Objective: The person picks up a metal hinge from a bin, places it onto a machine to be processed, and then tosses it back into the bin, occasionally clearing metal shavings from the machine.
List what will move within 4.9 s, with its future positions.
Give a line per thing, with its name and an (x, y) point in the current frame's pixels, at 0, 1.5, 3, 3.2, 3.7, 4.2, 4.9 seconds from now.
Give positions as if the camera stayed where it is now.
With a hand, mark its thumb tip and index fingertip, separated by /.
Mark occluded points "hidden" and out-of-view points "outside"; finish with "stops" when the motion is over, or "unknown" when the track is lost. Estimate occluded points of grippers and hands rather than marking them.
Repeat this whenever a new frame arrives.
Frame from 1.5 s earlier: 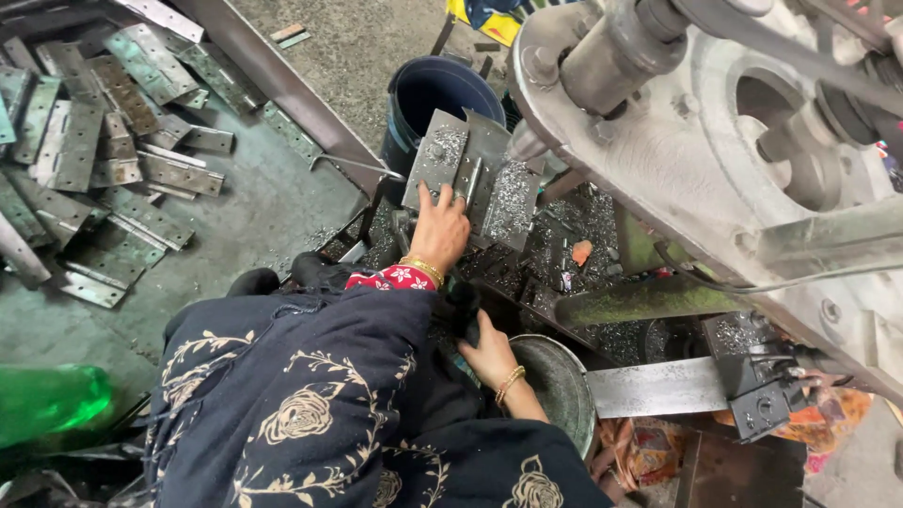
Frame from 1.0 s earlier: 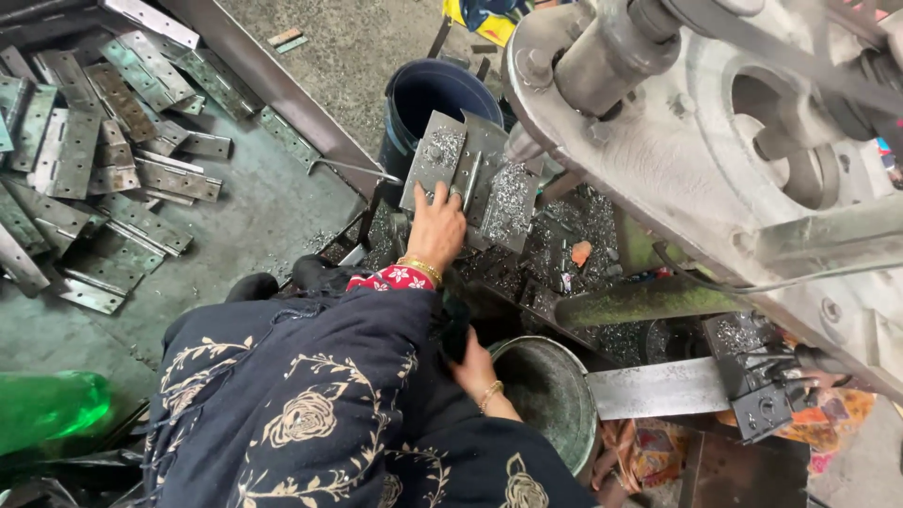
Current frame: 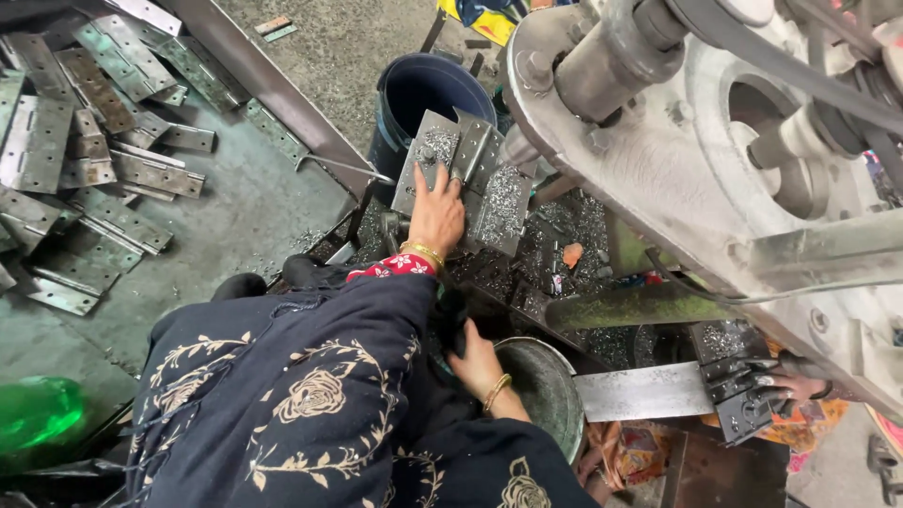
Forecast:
steel butt hinge: hidden hidden (267, 204) (267, 204) (265, 204) (273, 192) (464, 215)
cloth-wrapped machine lever: (451, 325) (476, 313) (473, 311) (474, 310) (474, 311) (467, 314) (460, 310)
left hand: (458, 208)/(450, 200) (168, 219)/(148, 217) (289, 218)/(248, 212) (289, 216)/(249, 215) (280, 213)/(251, 219) (271, 207)/(248, 188) (444, 214)/(441, 188)
right hand: (449, 353)/(460, 318) (469, 344)/(487, 314) (465, 340)/(483, 310) (465, 340)/(483, 312) (465, 341)/(483, 311) (461, 345)/(480, 313) (455, 344)/(473, 309)

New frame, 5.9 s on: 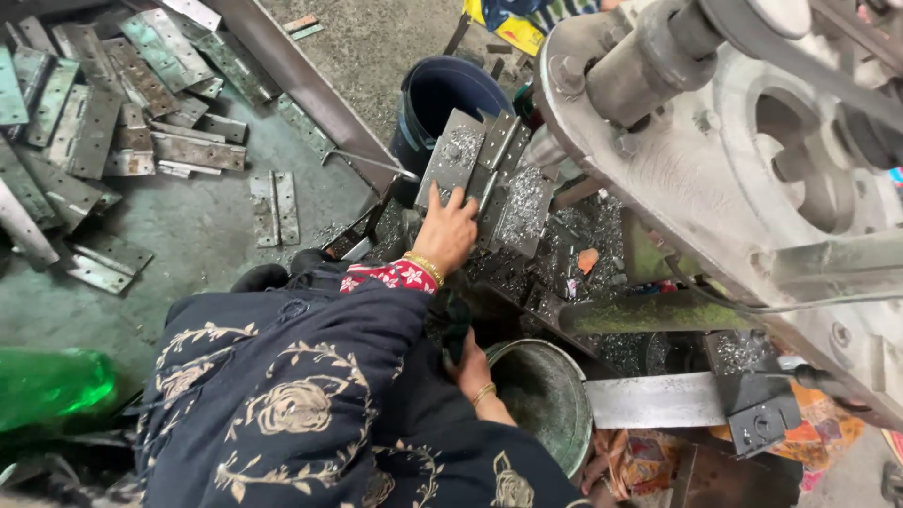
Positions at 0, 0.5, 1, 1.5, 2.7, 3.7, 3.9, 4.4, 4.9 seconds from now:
steel butt hinge: (483, 198) (481, 182) (479, 180) (482, 176) (491, 160) (479, 210) (479, 212) (486, 215) (484, 226)
cloth-wrapped machine lever: (454, 333) (461, 315) (460, 321) (453, 341) (462, 329) (470, 310) (471, 310) (479, 334) (479, 334)
left hand: (463, 239)/(459, 231) (471, 227)/(458, 221) (471, 232)/(462, 222) (470, 228)/(461, 218) (475, 214)/(467, 206) (459, 260)/(452, 258) (455, 257)/(453, 243) (478, 220)/(473, 209) (460, 210)/(463, 186)
right hand: (442, 353)/(465, 320) (458, 347)/(473, 311) (457, 347)/(479, 308) (439, 355)/(464, 323) (456, 356)/(473, 321) (463, 338)/(480, 309) (461, 337)/(479, 310) (498, 279)/(514, 264) (500, 267)/(502, 244)

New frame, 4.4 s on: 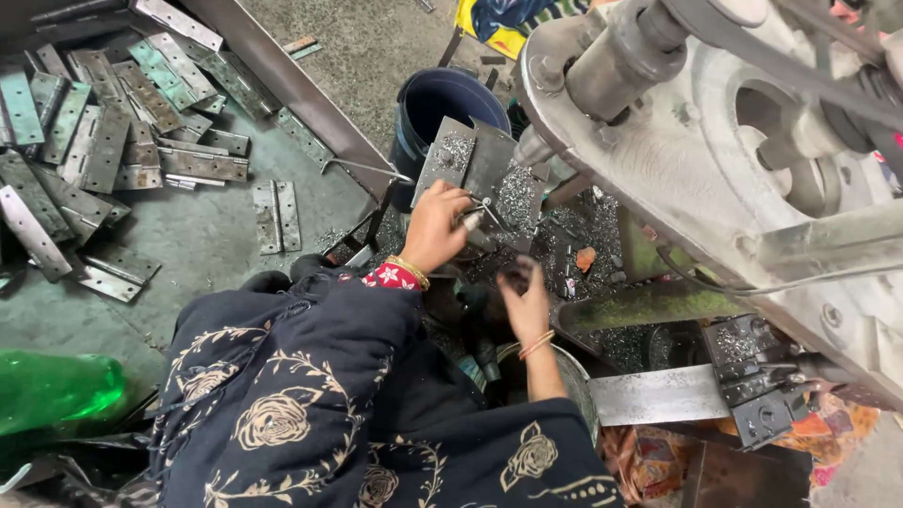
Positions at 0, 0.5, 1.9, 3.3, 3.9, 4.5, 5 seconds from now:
steel butt hinge: (483, 216) (482, 229) (473, 184) (485, 166) (486, 167) (483, 159) (486, 166)
cloth-wrapped machine lever: (481, 332) (481, 332) (447, 336) (457, 338) (462, 335) (456, 330) (459, 324)
left hand: (474, 221)/(470, 211) (458, 214)/(459, 190) (463, 225)/(457, 222) (471, 217)/(460, 211) (468, 220)/(453, 214) (462, 204)/(456, 188) (287, 235)/(269, 227)
right hand: (497, 280)/(513, 265) (498, 268)/(500, 245) (446, 364)/(466, 319) (452, 365)/(469, 322) (460, 361)/(474, 316) (457, 359)/(476, 315) (459, 347)/(475, 303)

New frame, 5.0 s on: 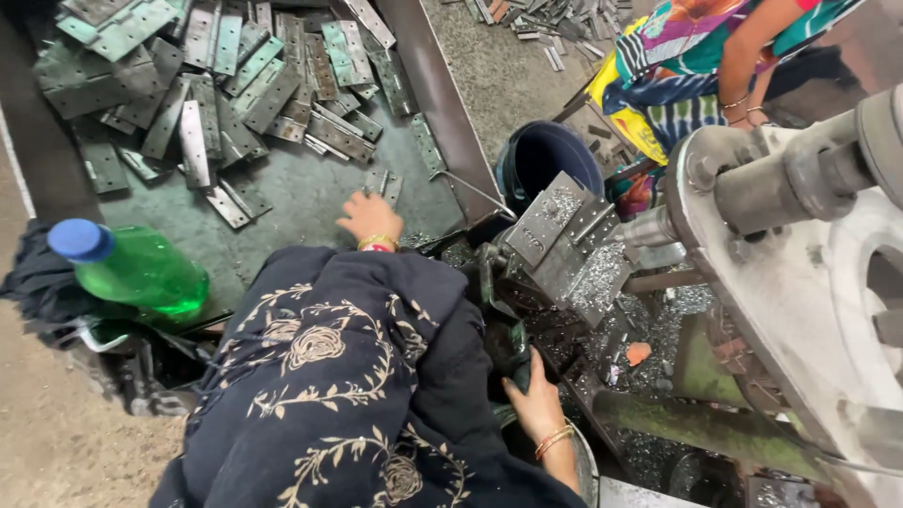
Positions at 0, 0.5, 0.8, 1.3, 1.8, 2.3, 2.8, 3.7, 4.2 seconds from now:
steel butt hinge: (593, 226) (593, 226) (593, 226) (593, 226) (593, 226) (593, 226) (593, 226) (608, 210) hidden
steel butt hinge: (381, 190) (405, 199) (403, 201) (543, 193) (615, 286) (605, 273) (606, 274) (613, 261) (623, 256)
cloth-wrapped machine lever: (515, 360) (519, 365) (522, 365) (525, 365) (526, 368) (520, 369) (506, 372) (523, 365) (497, 374)
left hand: (387, 215)/(374, 202) (392, 218)/(373, 195) (380, 207)/(360, 180) (486, 196)/(488, 148) (552, 297)/(550, 282) (545, 299)/(540, 289) (542, 295)/(541, 283) (556, 288)/(544, 280) (550, 284)/(543, 278)
right hand: (505, 381)/(534, 346) (502, 385)/(534, 349) (500, 382)/(532, 346) (500, 381)/(532, 346) (504, 397)/(535, 356) (501, 399)/(531, 355) (489, 398)/(523, 359) (505, 390)/(535, 349) (476, 397)/(513, 360)

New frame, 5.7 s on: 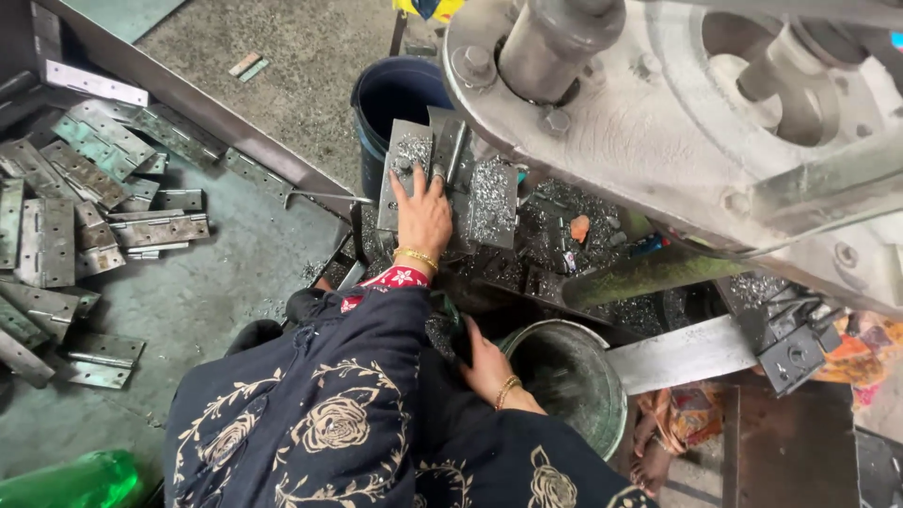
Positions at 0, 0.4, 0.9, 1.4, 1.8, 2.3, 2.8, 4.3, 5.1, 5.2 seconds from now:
steel butt hinge: (454, 152) (457, 151) (451, 152) (448, 212) (453, 214) (467, 224) (455, 218) (453, 185) (453, 165) (456, 162)
cloth-wrapped machine lever: (457, 336) (452, 339) (463, 325) (465, 321) (479, 342) (479, 342) (479, 342) (462, 330) (460, 344) (455, 350)
left hand: (445, 204)/(436, 195) (446, 201)/(438, 194) (441, 216)/(435, 211) (436, 269)/(433, 254) (447, 231)/(440, 216) (420, 214)/(416, 187) (453, 276)/(440, 250) (439, 232)/(433, 228) (442, 218)/(436, 215) (444, 213)/(438, 211)
right hand: (460, 363)/(469, 311) (452, 366)/(466, 322) (467, 351)/(474, 301) (470, 349)/(476, 299) (477, 305)/(496, 262) (497, 257)/(502, 238) (475, 303)/(480, 266) (471, 353)/(474, 302) (466, 359)/(469, 313) (460, 370)/(465, 325)

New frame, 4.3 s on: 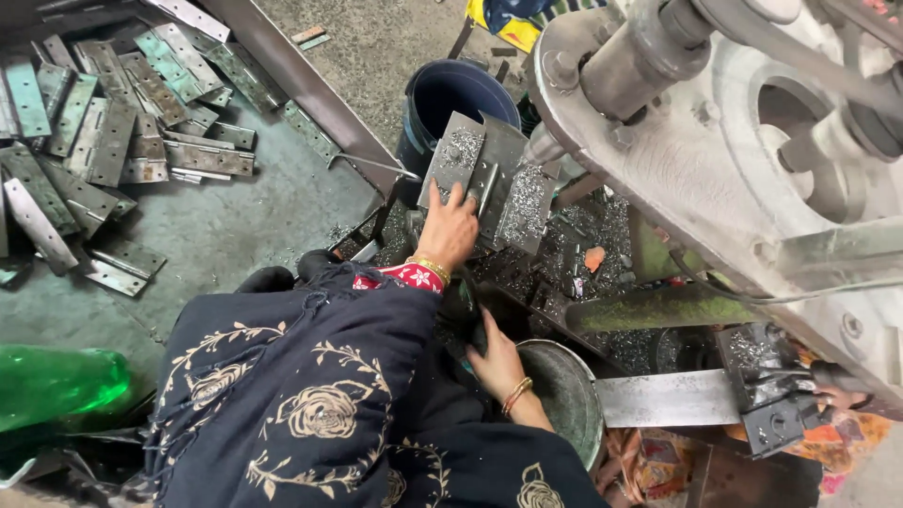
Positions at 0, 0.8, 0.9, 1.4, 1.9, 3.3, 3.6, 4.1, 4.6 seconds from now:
steel butt hinge: (485, 190) (489, 172) (493, 170) (495, 163) (500, 160) (531, 148) stops
cloth-wrapped machine lever: (471, 325) (466, 338) (457, 344) (470, 334) (462, 352) hidden hidden hidden hidden
bent metal wire hook: (372, 162) (372, 162) (372, 162) (372, 162) (372, 162) hidden hidden (224, 38) (158, 59)
left hand: (471, 227)/(464, 222) (474, 216)/(469, 212) (478, 211)/(472, 208) (477, 221)/(467, 215) (479, 213)/(470, 204) (280, 134)/(245, 104) (279, 133)/(232, 86) (263, 103)/(209, 69) (246, 97)/(167, 49)
right hand: (470, 351)/(485, 303) (463, 357)/(476, 313) (453, 367)/(469, 324) (468, 352)/(483, 306) (457, 369)/(478, 331) (377, 137)/(382, 109) (423, 114)/(418, 92) (244, 69)/(237, 33) (189, 88)/(171, 51)

